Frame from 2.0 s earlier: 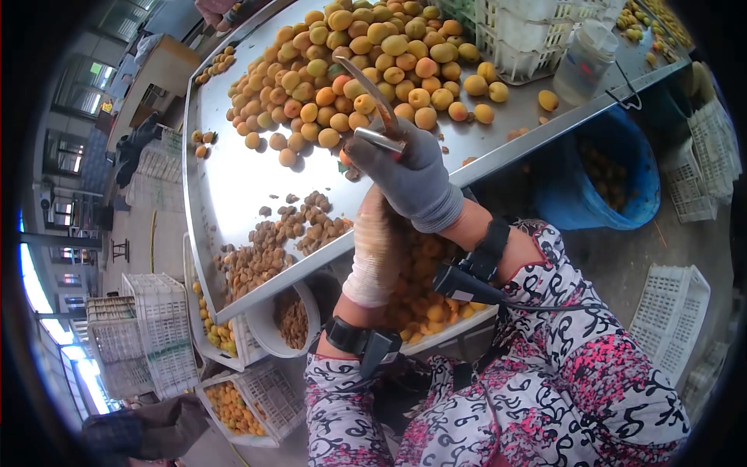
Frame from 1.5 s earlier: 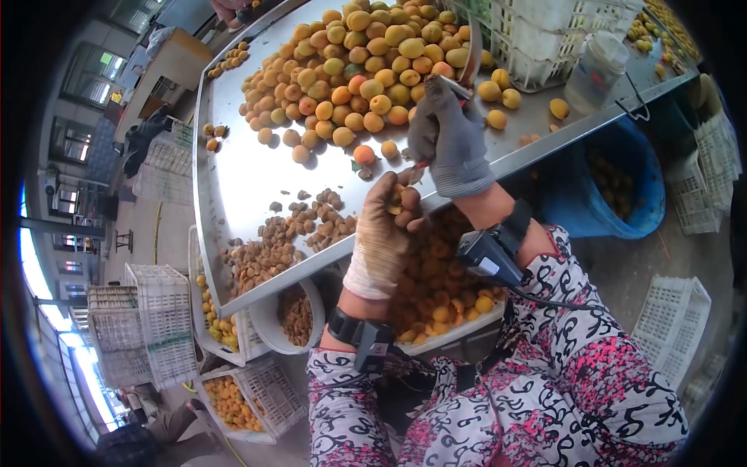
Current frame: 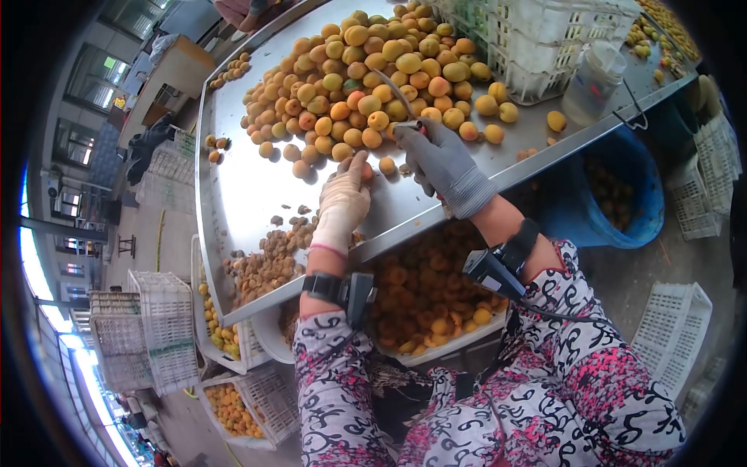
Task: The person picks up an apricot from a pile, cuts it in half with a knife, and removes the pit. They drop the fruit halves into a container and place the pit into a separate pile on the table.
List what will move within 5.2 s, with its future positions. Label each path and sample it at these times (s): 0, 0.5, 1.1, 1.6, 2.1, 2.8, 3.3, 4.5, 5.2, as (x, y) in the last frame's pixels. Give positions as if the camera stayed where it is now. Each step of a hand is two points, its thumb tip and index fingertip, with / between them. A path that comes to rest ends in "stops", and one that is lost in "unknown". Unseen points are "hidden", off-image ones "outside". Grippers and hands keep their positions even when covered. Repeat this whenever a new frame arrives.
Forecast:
curved knife with red handle: (413, 119) (387, 150) (380, 169) (382, 164) (365, 203) (359, 215) (362, 205) (360, 213) (385, 169)
red-orange apricot: (365, 172) (360, 187) (363, 203) (348, 198) (313, 202) (321, 199) (326, 193) (326, 198) (359, 200)
left hand: (363, 185)/(360, 153) (366, 203)/(358, 171) (374, 212)/(365, 182) (352, 201)/(351, 175) (289, 204)/(313, 177) (296, 195)/(327, 175) (307, 188)/(331, 169) (308, 190)/(336, 178) (329, 189)/(349, 179)
right hand: (397, 128)/(398, 143) (367, 182)/(381, 171) (369, 192)/(373, 194) (365, 178)/(372, 186) (356, 218)/(363, 215) (345, 225)/(357, 225) (351, 218)/(363, 218) (348, 225)/(350, 211) (372, 184)/(372, 200)

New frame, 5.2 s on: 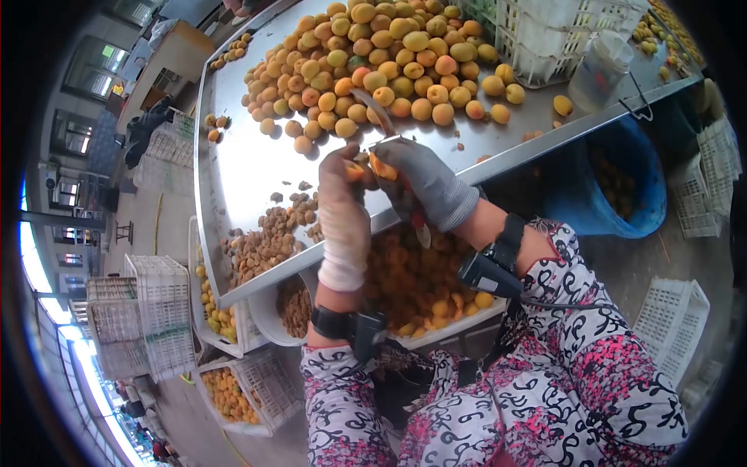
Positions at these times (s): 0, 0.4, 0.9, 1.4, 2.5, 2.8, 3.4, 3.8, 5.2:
curved knife with red handle: (392, 138) (391, 152) (458, 87) (459, 84) (443, 87) (434, 87) (385, 136) (372, 164) (370, 173)
red-orange apricot: (364, 169) (332, 177) (407, 185) (405, 181) hidden hidden hidden hidden hidden
yellow apricot: (345, 127) (345, 127) (345, 127) (345, 127) (345, 127) (346, 125) (331, 160) (330, 154) (334, 152)
left hand: (333, 159)/(353, 150) (307, 164)/(345, 150) (394, 162)/(413, 166) (396, 154)/(415, 161) (350, 151)/(334, 130) (358, 132)/(337, 117) (310, 157)/(338, 135) (304, 156)/(328, 133) (310, 148)/(345, 134)
right hand: (379, 152)/(378, 171) (369, 183)/(382, 184) (425, 71)/(416, 85) (446, 62)/(436, 92) (429, 76)/(422, 104) (423, 79)/(415, 107) (374, 146)/(370, 160) (360, 175)/(362, 175) (357, 188)/(368, 177)

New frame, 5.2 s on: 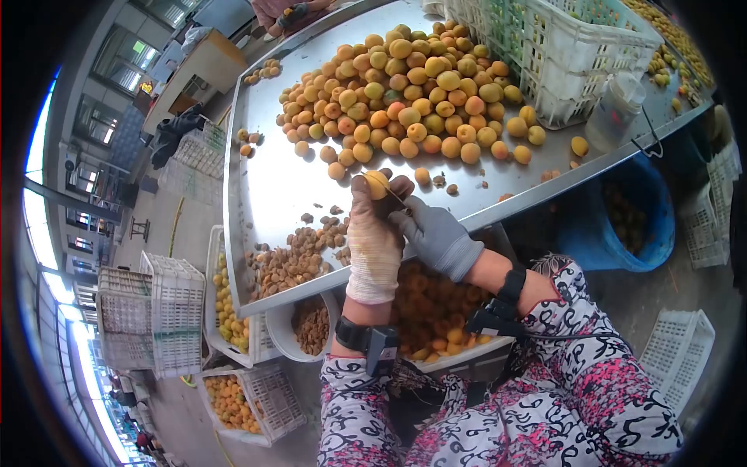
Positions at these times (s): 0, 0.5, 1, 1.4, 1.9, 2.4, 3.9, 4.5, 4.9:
curved knife with red handle: (405, 205) (404, 206) (404, 209) (401, 214) (419, 198) (425, 179) (408, 209) (431, 178) (426, 192)
yellow apricot: (375, 184) (368, 183) (374, 191) (374, 196) (362, 195) (393, 207) hidden (396, 199) (401, 195)
left hand: (354, 178)/(385, 168) (355, 182)/(379, 170) (359, 181)/(381, 178) (353, 184)/(380, 188) (345, 189)/(362, 180) (372, 193)/(391, 187) (385, 198)/(406, 192) (381, 196)/(391, 182) (401, 200)/(403, 179)
right hand: (393, 218)/(401, 209) (393, 218)/(405, 214) (396, 223)/(411, 211) (389, 224)/(400, 221) (406, 210)/(415, 226) (420, 183)/(422, 207) (400, 220)/(400, 206) (410, 180)/(414, 187) (411, 193)/(407, 213)

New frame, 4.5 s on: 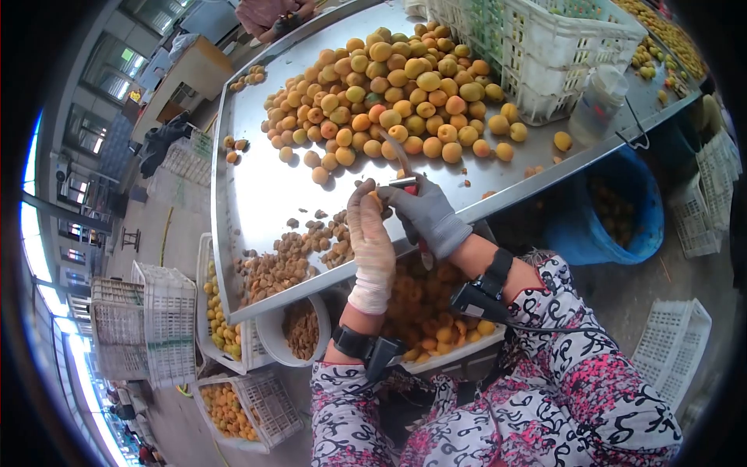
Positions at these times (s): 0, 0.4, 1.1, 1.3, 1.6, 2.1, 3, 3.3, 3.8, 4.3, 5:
curved knife with red handle: (410, 179) (404, 193) (398, 194) (391, 193) (426, 151) (480, 140) (410, 183) (413, 179) (404, 197) (395, 206) (389, 203)
yellow apricot: (375, 201) (379, 197) (351, 202) (326, 215) (338, 232) hidden hidden hidden hidden hidden hidden
small orange apricot: (403, 178) (403, 178) (403, 178) (403, 178) (403, 178) (403, 178) (381, 205) (383, 208) (358, 199) (355, 203) (362, 199)
left hand: (360, 199)/(371, 185) (380, 201)/(381, 181) (333, 194)/(354, 181) (308, 206)/(330, 194) (324, 221)/(346, 213) (406, 190)/(401, 166) (379, 207)/(382, 187) (389, 215)/(384, 188) (355, 201)/(363, 183) (357, 207)/(360, 189) (357, 199)/(363, 182)
right hand: (388, 182)/(394, 189) (389, 195)/(386, 214) (376, 210)/(382, 211) (368, 209)/(383, 204) (397, 163)/(402, 165) (453, 135)/(454, 139) (393, 192)/(391, 188) (395, 187)/(396, 185) (391, 205)/(396, 207) (391, 214)/(392, 216) (386, 214)/(387, 213)

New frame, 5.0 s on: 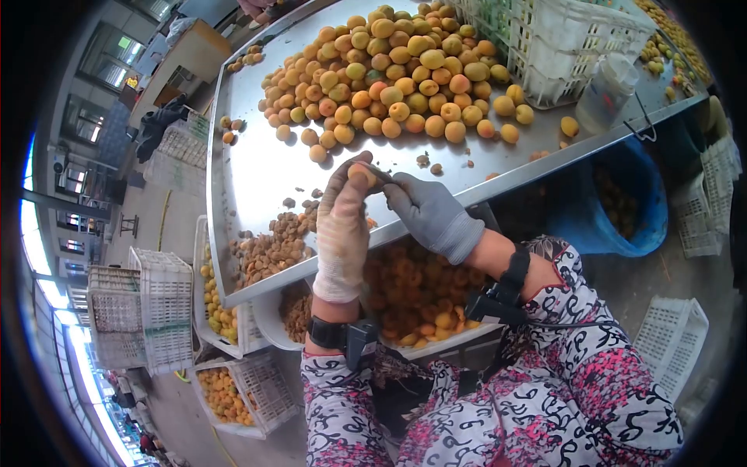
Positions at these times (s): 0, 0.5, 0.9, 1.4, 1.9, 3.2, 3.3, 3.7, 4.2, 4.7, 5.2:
curved knife with red handle: (390, 180) (390, 181) (393, 180) (390, 180) (379, 183) (459, 127) (475, 114) (482, 112) (483, 114) (439, 119) (371, 182)
small orange apricot: (362, 175) (361, 175) (364, 170) (366, 171) (364, 170) (384, 188) (402, 190) (424, 195) (415, 197) (382, 182) hidden
left hand: (356, 174)/(363, 157) (350, 172)/(359, 158) (347, 172)/(357, 156) (352, 170)/(368, 166) (354, 166)/(371, 164) (364, 174)/(399, 171) (387, 176)/(418, 173) (410, 180)/(440, 184) (402, 177)/(429, 182) (386, 172)/(395, 172) (375, 177)/(382, 170)
right hand: (387, 192)/(388, 191) (389, 191)/(385, 183) (390, 187)/(389, 183) (388, 189)/(388, 182) (376, 192)/(374, 187) (433, 122)/(421, 121) (450, 100)/(439, 103) (440, 97)/(429, 92) (450, 92)/(453, 130) (412, 110)/(413, 115) (378, 189)/(383, 179)

